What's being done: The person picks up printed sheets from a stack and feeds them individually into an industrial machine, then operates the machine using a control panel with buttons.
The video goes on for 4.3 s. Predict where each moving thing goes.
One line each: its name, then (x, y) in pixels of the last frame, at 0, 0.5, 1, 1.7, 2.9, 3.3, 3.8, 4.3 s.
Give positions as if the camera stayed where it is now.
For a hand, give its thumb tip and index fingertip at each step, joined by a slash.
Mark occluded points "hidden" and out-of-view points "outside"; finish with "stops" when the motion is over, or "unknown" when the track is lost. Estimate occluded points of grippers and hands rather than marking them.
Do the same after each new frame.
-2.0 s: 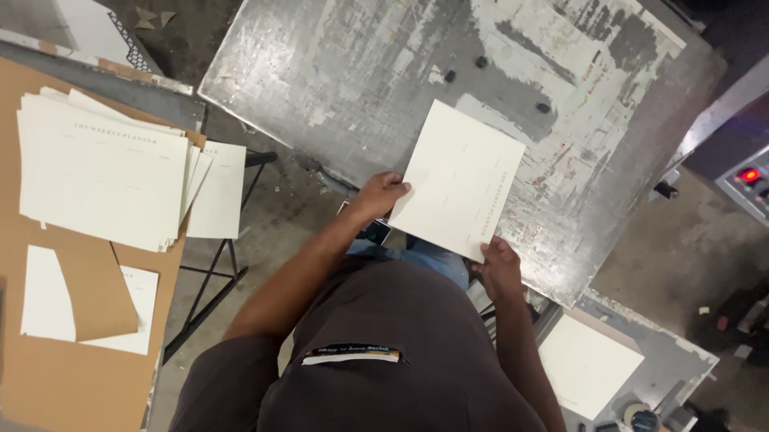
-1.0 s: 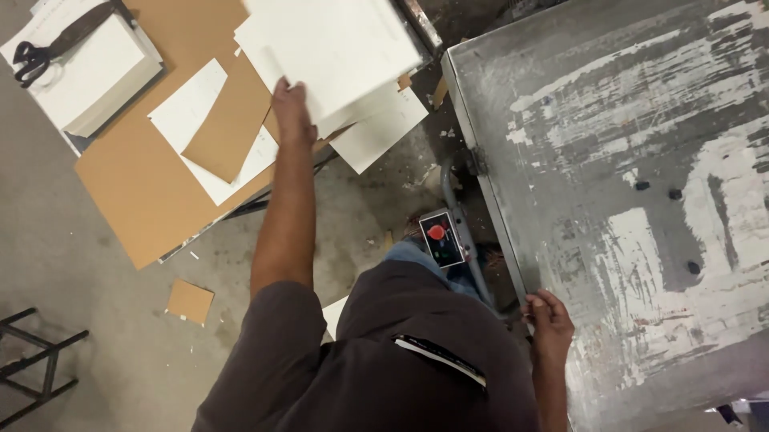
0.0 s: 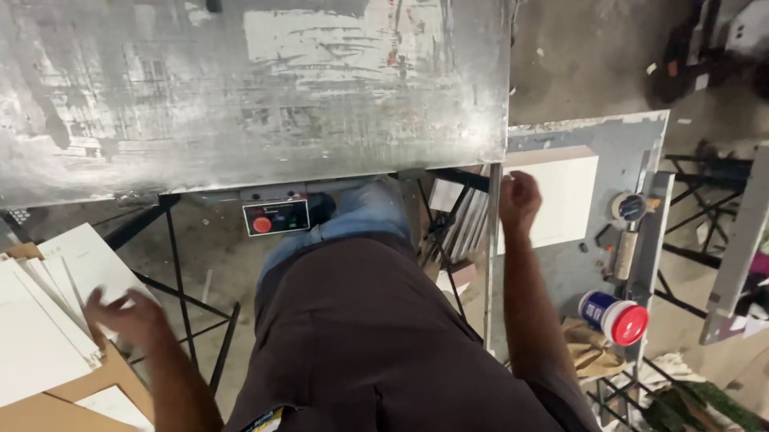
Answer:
white weekly planner sheets: (549, 202) (550, 198) (557, 199) (549, 195) (305, 115) (305, 108) (326, 116) (341, 132)
left hand: (129, 297)/(99, 290) (225, 248)/(219, 232) (228, 262)/(221, 249) (243, 243)/(238, 235) (309, 195)/(315, 205) (222, 97)/(191, 64) (256, 138)/(246, 115) (266, 150)/(260, 138)
right hand: (504, 178)/(505, 177) (502, 184)/(523, 159) (510, 192)/(522, 163) (555, 186)/(559, 191) (370, 146)/(370, 122) (387, 125)/(383, 110) (390, 128)/(395, 94) (392, 134)/(397, 112)

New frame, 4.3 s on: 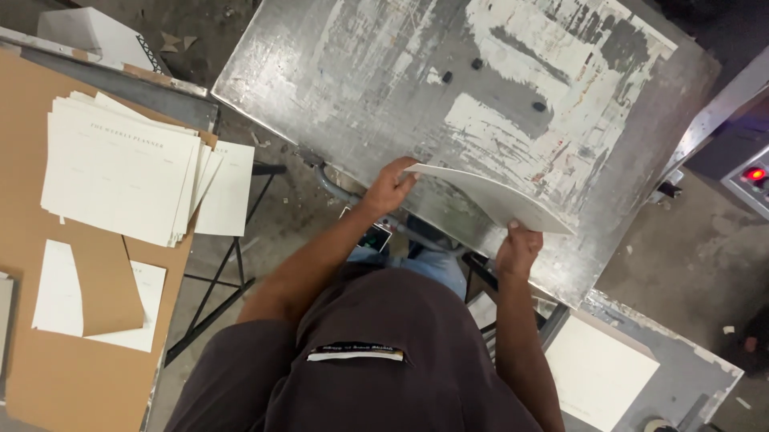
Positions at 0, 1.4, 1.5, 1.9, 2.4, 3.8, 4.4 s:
white weekly planner sheets: (487, 197) (485, 150) (482, 145) (478, 134) (474, 132) (465, 137) (463, 130)
left hand: (417, 176)/(419, 166) (416, 179)/(411, 160) (418, 180)/(412, 155) (413, 169)/(414, 148) (408, 175)/(410, 145) (369, 256)/(371, 250) (372, 259)/(375, 246)
right hand: (514, 223)/(528, 211) (501, 209)/(497, 202) (498, 204)/(495, 196) (495, 195)/(490, 189) (496, 186)/(504, 174) (492, 175)/(516, 164) (479, 165)/(503, 138)

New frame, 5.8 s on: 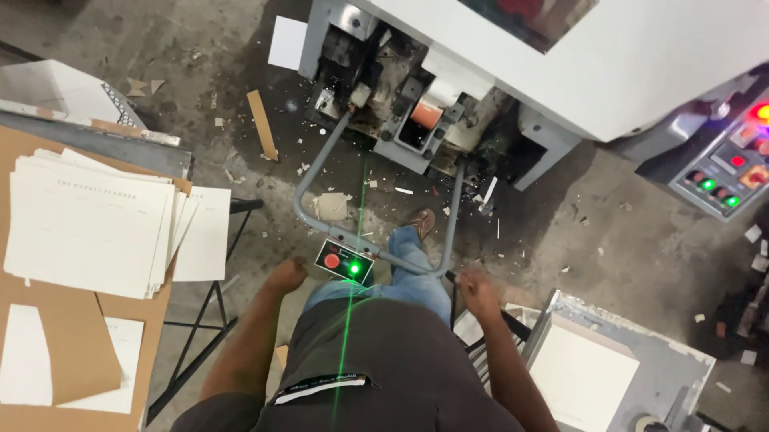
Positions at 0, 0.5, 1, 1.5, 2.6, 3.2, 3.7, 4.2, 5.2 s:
white weekly planner sheets: hidden hidden (499, 76) (446, 160) (417, 206) (232, 160) (93, 223) stops
left hand: (303, 266)/(306, 259) (335, 253)/(336, 254) (382, 227)/(390, 213) (391, 199)/(385, 174) (377, 205)/(374, 204) (196, 215)/(184, 209) (80, 278)/(76, 278) (111, 245)/(92, 248) (287, 257)/(291, 242)
right hand: (459, 280)/(463, 269) (457, 274)/(458, 266) (483, 233)/(486, 221) (488, 223)/(483, 223) (449, 262)/(446, 257) (409, 258)/(409, 250) (416, 259)/(418, 250) (534, 317)/(525, 308) (553, 348)/(575, 325)

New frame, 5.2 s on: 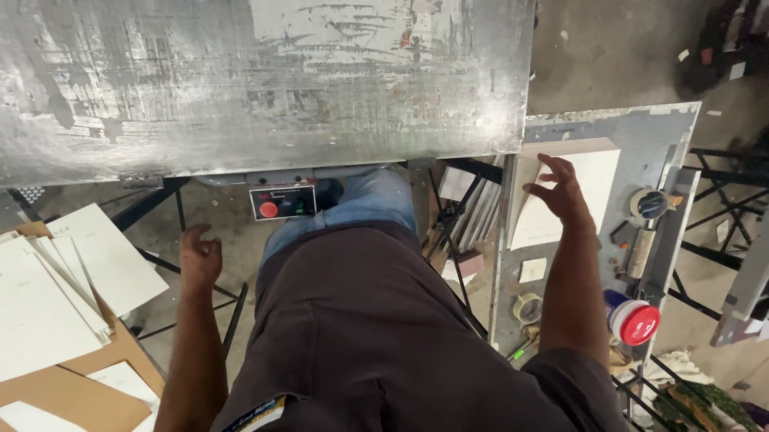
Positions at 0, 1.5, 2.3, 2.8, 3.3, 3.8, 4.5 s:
white weekly planner sheets: (567, 198) (294, 123) (318, 77) (332, 102) (330, 117) (319, 95) (291, 51)
left hand: (216, 241)/(209, 225) (314, 160)/(329, 173) (264, 128)/(255, 114) (253, 114)/(248, 96) (255, 131)/(251, 118) (229, 106)/(221, 78) (260, 132)/(243, 107)
right hand: (525, 188)/(540, 155) (336, 195)/(337, 195) (402, 122)/(399, 108) (397, 110)/(402, 83) (413, 115)/(418, 87) (422, 105)/(415, 91) (365, 110)/(359, 99)

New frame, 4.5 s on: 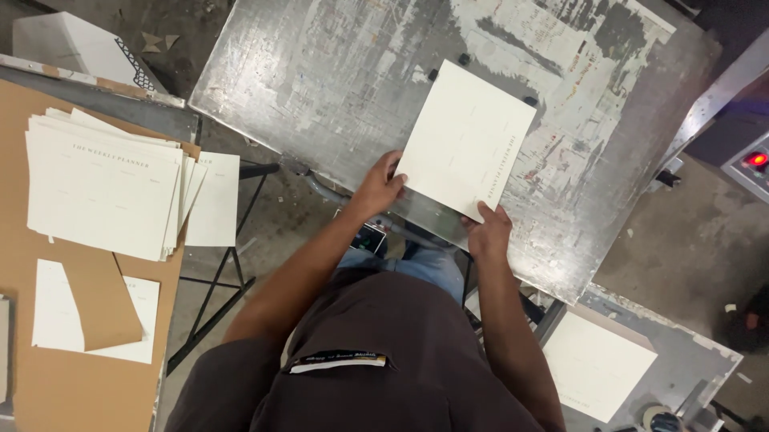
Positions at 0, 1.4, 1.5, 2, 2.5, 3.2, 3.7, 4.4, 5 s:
white weekly planner sheets: (466, 140) (459, 138) (459, 137) (454, 141) (449, 138) (514, 72) stops
left hand: (406, 177)/(403, 154) (394, 181)/(390, 153) (392, 181)/(389, 153) (363, 254)/(368, 248) (364, 266)/(368, 249) (345, 251)/(347, 241) (319, 248)/(321, 240) (355, 228)/(360, 217) (423, 173)/(427, 149)
right hand: (483, 203)/(481, 194) (482, 181)/(498, 184) (482, 182)/(502, 184) (480, 184)/(486, 163) (469, 181)/(485, 157) (551, 95)/(587, 65) (490, 237)/(501, 220) (492, 250)/(495, 238) (556, 207)/(571, 191)

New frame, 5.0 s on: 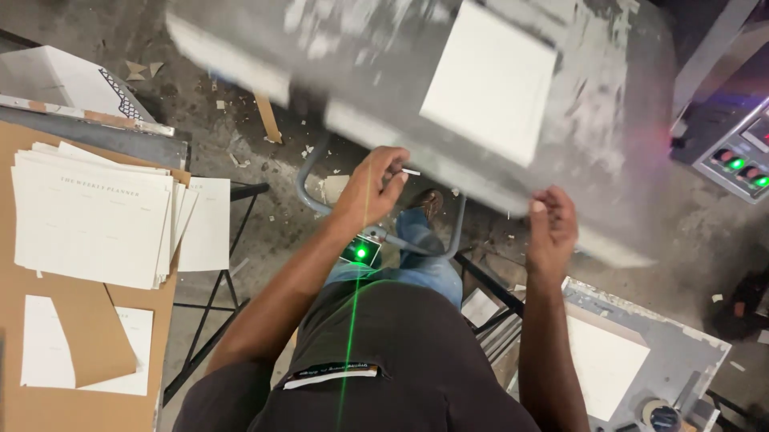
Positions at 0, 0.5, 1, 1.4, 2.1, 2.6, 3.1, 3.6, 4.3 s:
white weekly planner sheets: (490, 82) (452, 148) (449, 152) (436, 180) (94, 203) (85, 225) (87, 225) (120, 227) (120, 227)
left hand: (405, 178)/(408, 154) (403, 175)/(384, 156) (396, 164)/(387, 164) (382, 192)/(375, 194) (127, 261)/(125, 264) (108, 275)/(120, 271) (119, 269)/(103, 291) (177, 244)/(128, 243) (282, 237)/(276, 219)
right hand: (537, 204)/(549, 187) (483, 212)/(477, 212) (476, 214)/(473, 220) (477, 227)/(474, 235) (473, 233)/(473, 234) (467, 234)/(469, 235) (468, 237)/(470, 236) (502, 260)/(507, 253) (541, 333)/(577, 331)

